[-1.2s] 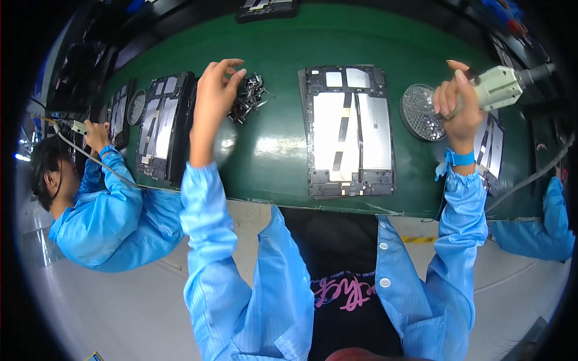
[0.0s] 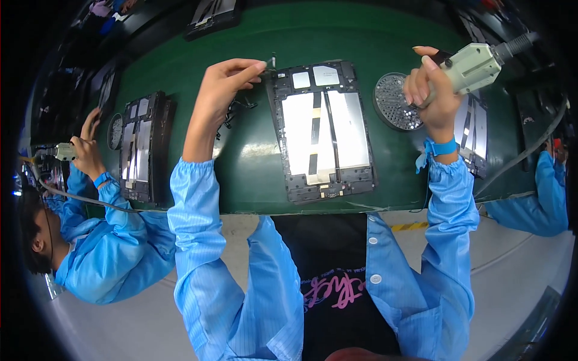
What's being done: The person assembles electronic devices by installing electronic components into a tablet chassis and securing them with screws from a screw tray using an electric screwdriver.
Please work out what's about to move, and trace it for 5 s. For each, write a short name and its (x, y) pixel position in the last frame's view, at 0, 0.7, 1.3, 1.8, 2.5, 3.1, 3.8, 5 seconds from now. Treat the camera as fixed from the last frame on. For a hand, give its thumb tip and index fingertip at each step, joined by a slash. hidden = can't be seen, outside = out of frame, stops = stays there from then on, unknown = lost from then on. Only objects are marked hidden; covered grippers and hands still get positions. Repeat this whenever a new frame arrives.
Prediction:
pale green electric screwdriver: (465, 70) (465, 70) (453, 65) outside (282, 11) (281, 16) (280, 18) (272, 14)
small black and silver electronic component: (272, 63) (282, 72) (284, 81) (285, 83) (275, 88) (274, 88) (275, 87) hidden
left hand: (260, 63)/(260, 63) (277, 73)/(275, 71) (276, 81)/(275, 77) (274, 84)/(278, 77) (279, 96)/(277, 81) (279, 98)/(277, 85) (279, 96)/(273, 89) (285, 93)/(272, 85)
right hand: (428, 62)/(416, 49) (427, 61)/(416, 51) (410, 56)/(394, 46) (258, 17)/(248, 22) (245, 31)/(240, 35) (244, 37)/(238, 41) (240, 37)/(239, 42) (234, 43)/(244, 49)

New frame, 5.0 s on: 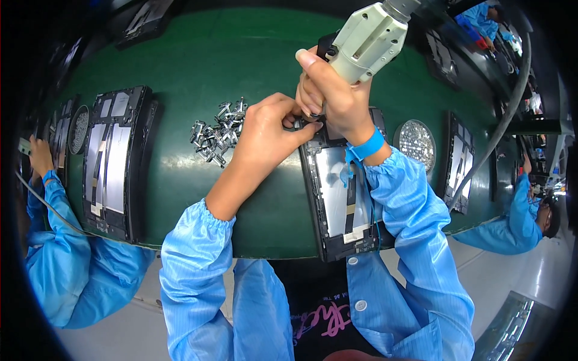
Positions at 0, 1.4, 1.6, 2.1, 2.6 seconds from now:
pale green electric screwdriver: (363, 47) (454, 68) (466, 95) (466, 109) (477, 101)
black tablet chassis with silver panels: (345, 187) (345, 187) (345, 187) (345, 187) (343, 125)
left hand: (316, 128)/(300, 116) (316, 125)/(311, 115) (319, 111)/(313, 104) (192, 96)/(190, 86) (319, 192)/(319, 156)
right hand: (301, 58)/(307, 70) (424, 49)/(420, 34) (432, 92)/(427, 76) (431, 113)/(422, 108) (449, 94)/(439, 82)

